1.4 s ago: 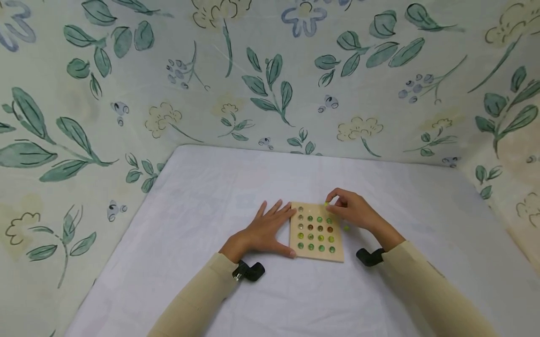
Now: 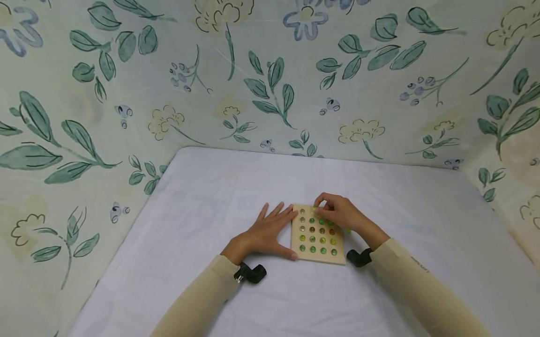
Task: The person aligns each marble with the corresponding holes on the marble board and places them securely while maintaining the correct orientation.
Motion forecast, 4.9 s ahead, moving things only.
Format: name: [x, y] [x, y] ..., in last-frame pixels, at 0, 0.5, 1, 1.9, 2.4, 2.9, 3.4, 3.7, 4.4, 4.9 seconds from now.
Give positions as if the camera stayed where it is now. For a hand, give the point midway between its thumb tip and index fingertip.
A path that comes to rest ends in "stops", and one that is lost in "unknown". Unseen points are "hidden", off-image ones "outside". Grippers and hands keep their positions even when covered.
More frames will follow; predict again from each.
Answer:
right hand: [319, 210] [317, 212] [316, 213] [320, 210] [329, 213] [339, 218] [346, 223] [350, 226] [352, 231] [353, 231]

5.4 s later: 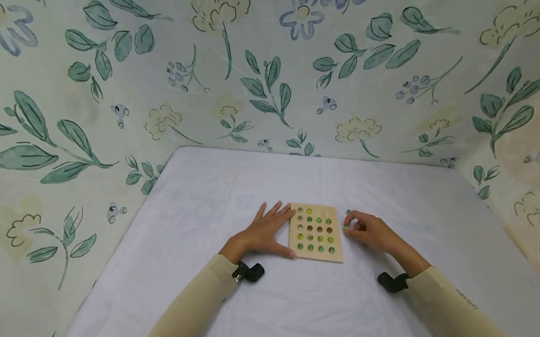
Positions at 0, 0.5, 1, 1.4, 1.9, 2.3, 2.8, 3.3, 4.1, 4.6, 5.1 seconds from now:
yellow-green glass marble: [346, 228] [346, 228] [346, 226] [344, 224] [340, 218] [334, 215] [327, 211] [324, 209] [320, 210] stops
right hand: [351, 230] [351, 231] [350, 229] [349, 226] [344, 219] [338, 216] [332, 212] [328, 210] unknown

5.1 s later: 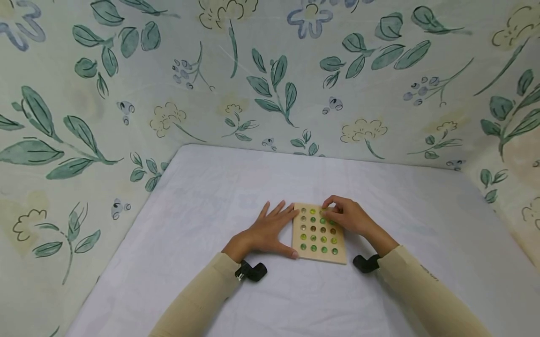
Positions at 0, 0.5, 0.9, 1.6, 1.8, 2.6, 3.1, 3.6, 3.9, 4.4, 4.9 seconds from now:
right hand: [327, 212] [336, 212] [344, 213] [353, 215] [354, 214] [358, 215] [358, 217] [357, 216] [354, 214] [347, 213] unknown

